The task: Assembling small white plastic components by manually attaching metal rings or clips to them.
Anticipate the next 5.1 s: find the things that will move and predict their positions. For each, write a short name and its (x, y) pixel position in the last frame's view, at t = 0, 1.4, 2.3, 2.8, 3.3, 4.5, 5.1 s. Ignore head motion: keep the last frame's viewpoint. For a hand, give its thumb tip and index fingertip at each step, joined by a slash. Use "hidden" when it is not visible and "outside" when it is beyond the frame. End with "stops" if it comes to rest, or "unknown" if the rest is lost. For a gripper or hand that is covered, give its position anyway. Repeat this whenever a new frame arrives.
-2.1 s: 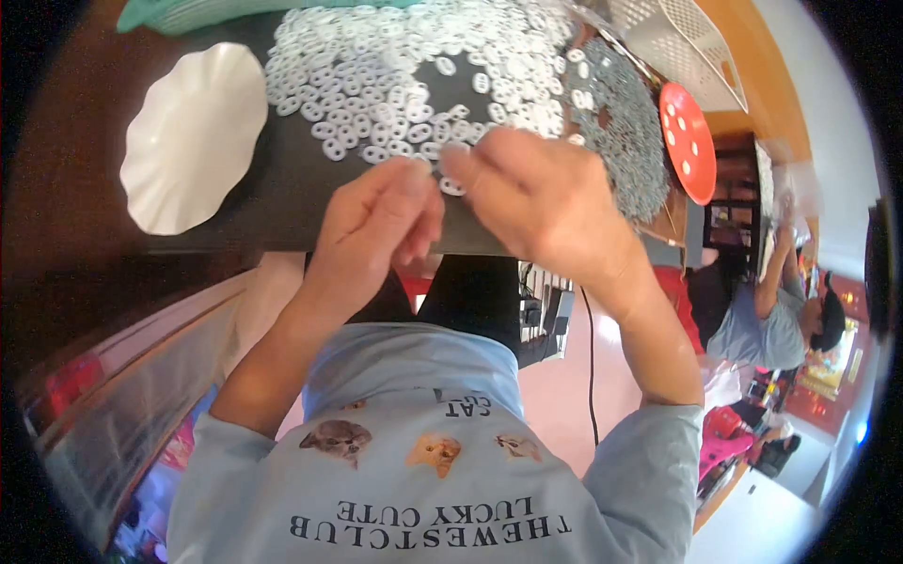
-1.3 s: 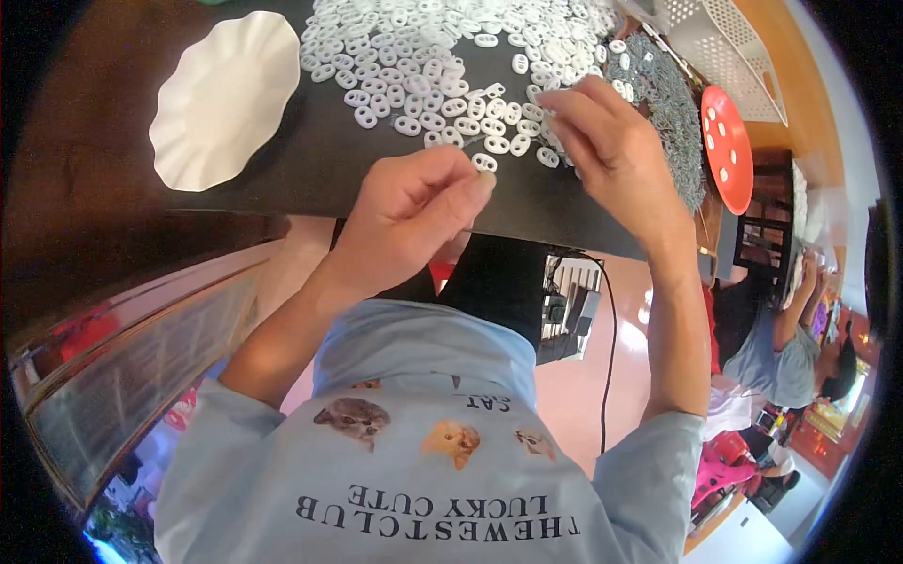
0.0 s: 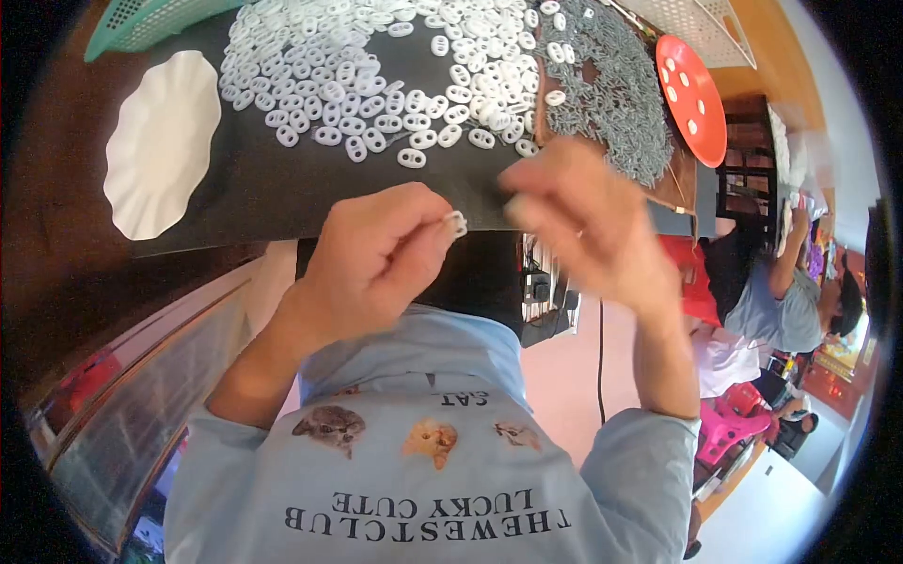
white plastic cord-lock plunger: (456, 223) (456, 184) (456, 185) (455, 184) (454, 182) (460, 178) (459, 129)
left hand: (439, 226)/(438, 229) (442, 190)/(449, 202) (443, 192)/(449, 204) (442, 192)/(448, 204) (441, 189)/(447, 202) (443, 185)/(459, 195) (452, 129)/(479, 134)
right hand: (530, 202)/(527, 179) (611, 108)/(606, 94) (617, 99)/(607, 84) (606, 96)/(607, 88) (620, 94)/(622, 89) (626, 92)/(628, 86) (502, 124)/(500, 115)

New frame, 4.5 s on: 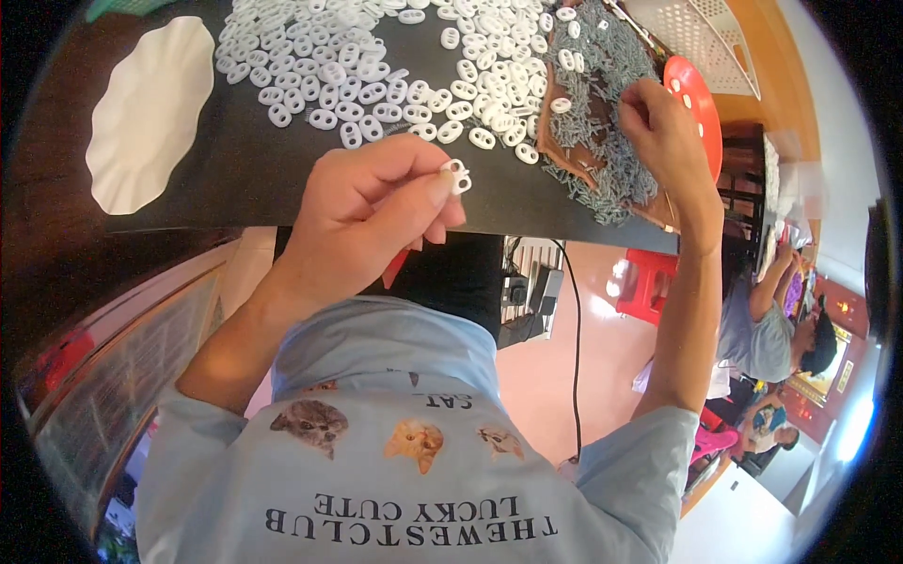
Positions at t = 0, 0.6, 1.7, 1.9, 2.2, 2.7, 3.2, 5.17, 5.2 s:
white plastic cord-lock plunger: (457, 176) (461, 126) (488, 150) (475, 156) (466, 155) (454, 159) (436, 173) (419, 158) (420, 159)
left hand: (439, 182)/(454, 194) (454, 125)/(480, 133) (476, 144)/(499, 161) (462, 153)/(488, 166) (454, 153)/(479, 166) (440, 166)/(453, 179) (424, 180)/(436, 198) (408, 168)/(426, 193) (408, 167)/(426, 192)
right hand: (628, 105)/(631, 99) (505, 125)/(504, 115) (621, 105)/(623, 101) (623, 102)/(622, 96) (616, 103)/(614, 98) (612, 121)/(607, 107) (610, 149)/(609, 138) (447, 137)/(448, 145) (444, 136)/(446, 145)

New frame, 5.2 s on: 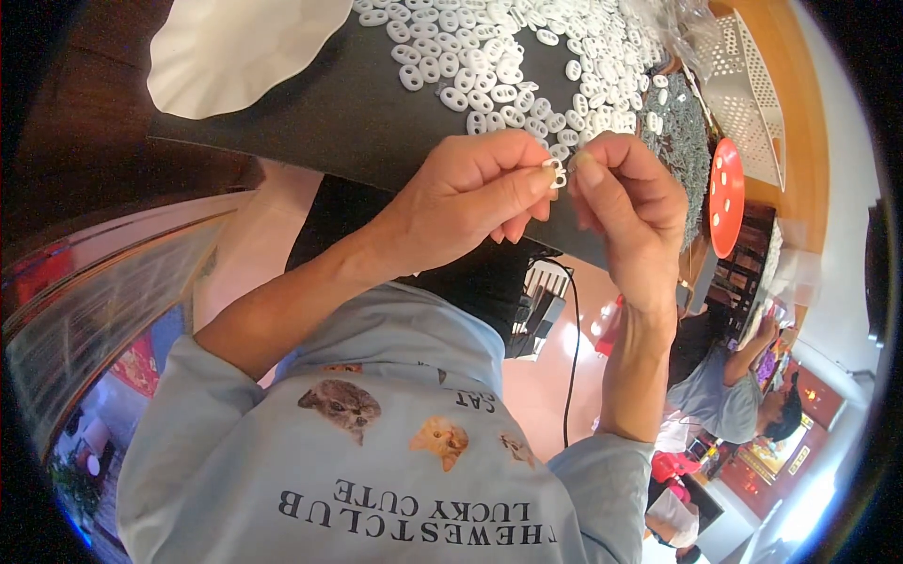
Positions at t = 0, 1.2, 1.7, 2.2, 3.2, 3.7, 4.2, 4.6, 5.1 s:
white plastic cord-lock plunger: (555, 173) (547, 189) (545, 198) (554, 169) (553, 168) (544, 157) (543, 177) stops
white oval two-hole cord-lock housing: (547, 38) (547, 38) (547, 38) (550, 38) (518, 87) (563, 146) (571, 158) (564, 165) (559, 172)
small metal spring: (570, 165) hidden hidden (568, 165) (568, 163) (556, 153) (556, 170) (554, 174) hidden
left hand: (547, 178)/(546, 203) (541, 186)/(538, 212) (538, 195)/(529, 222) (548, 165)/(536, 197) (538, 170)/(542, 195) (533, 162)/(540, 182) (527, 177)/(530, 200) (528, 179)/(525, 203) (536, 178)/(527, 204)
right hand: (583, 163)/(577, 170) (566, 182)/(560, 192) (562, 194)/(560, 206) (566, 48)/(569, 37) (538, 87)/(527, 80) (576, 152)/(566, 153) (588, 159)/(573, 163) (582, 170)/(570, 173) (572, 175)/(563, 178)

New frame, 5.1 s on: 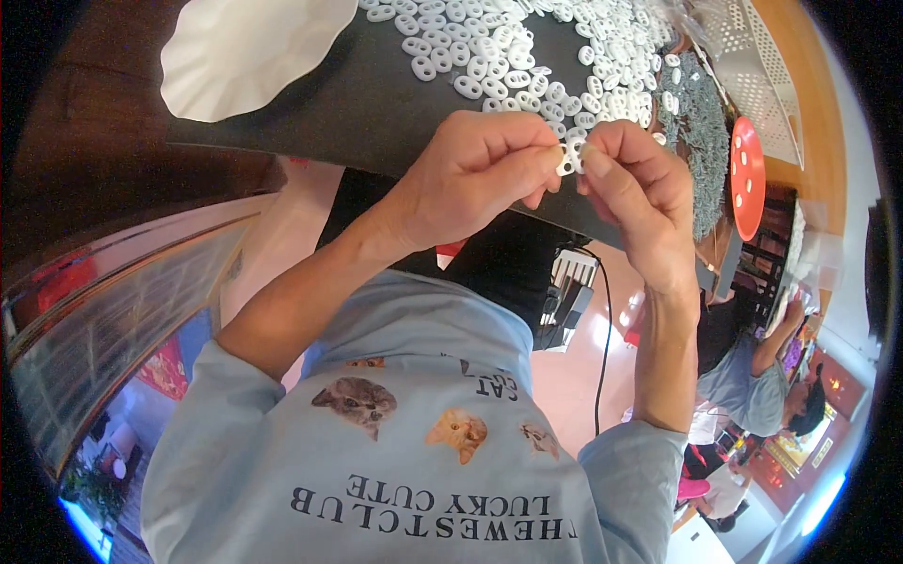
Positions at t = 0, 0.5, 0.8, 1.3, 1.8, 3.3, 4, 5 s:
white plastic cord-lock plunger: (564, 161) (563, 161) (559, 173) (564, 189) (569, 192) (557, 200) hidden hidden
white oval two-hole cord-lock housing: (577, 154) (576, 156) (573, 168) (575, 185) (578, 190) (567, 198) hidden hidden
left hand: (554, 159)/(548, 187) (551, 155)/(549, 185) (555, 154)/(547, 188) (561, 171)/(554, 189) (567, 175)/(550, 200) (554, 182)/(523, 207) (562, 200)/(528, 211) (565, 200)/(533, 211)
right hand: (590, 155)/(582, 160) (555, 183)/(583, 156) (557, 192)/(578, 159) (566, 202)/(580, 175) (569, 206)/(580, 175) (603, 192)/(577, 188) (762, 164)/(752, 179) (610, 47)/(599, 29)

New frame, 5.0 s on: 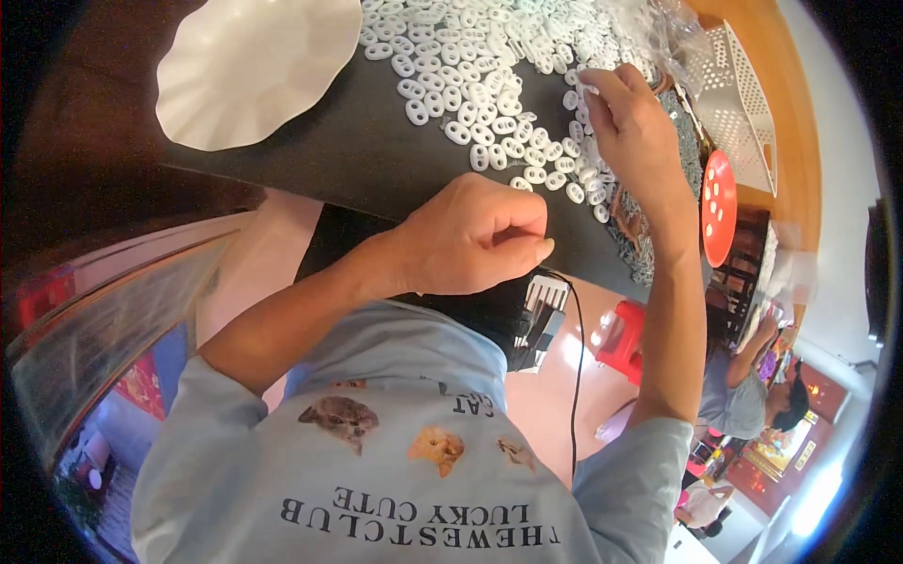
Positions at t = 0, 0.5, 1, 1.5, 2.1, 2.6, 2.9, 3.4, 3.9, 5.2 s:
white plastic cord-lock plunger: hidden hidden (584, 54) (589, 75) (575, 165) (551, 261) (554, 256) (545, 240) (545, 240) (561, 234)
left hand: (544, 246)/(513, 255) (539, 253)/(513, 253) (538, 251)/(513, 252) (550, 231)/(528, 244) (550, 252)/(516, 272) (537, 259)/(522, 265) (544, 255)/(538, 259) (536, 239)/(527, 248) (537, 238)/(526, 250) (556, 230)/(568, 233)
right hand: (595, 94)/(586, 76) (596, 85)/(586, 62) (593, 62)/(586, 47) (600, 81)/(596, 88) (560, 278)/(569, 275) (572, 272)/(567, 265) (612, 249)/(613, 239) (677, 178)/(680, 170) (676, 181)/(680, 176) (660, 209)/(663, 207)

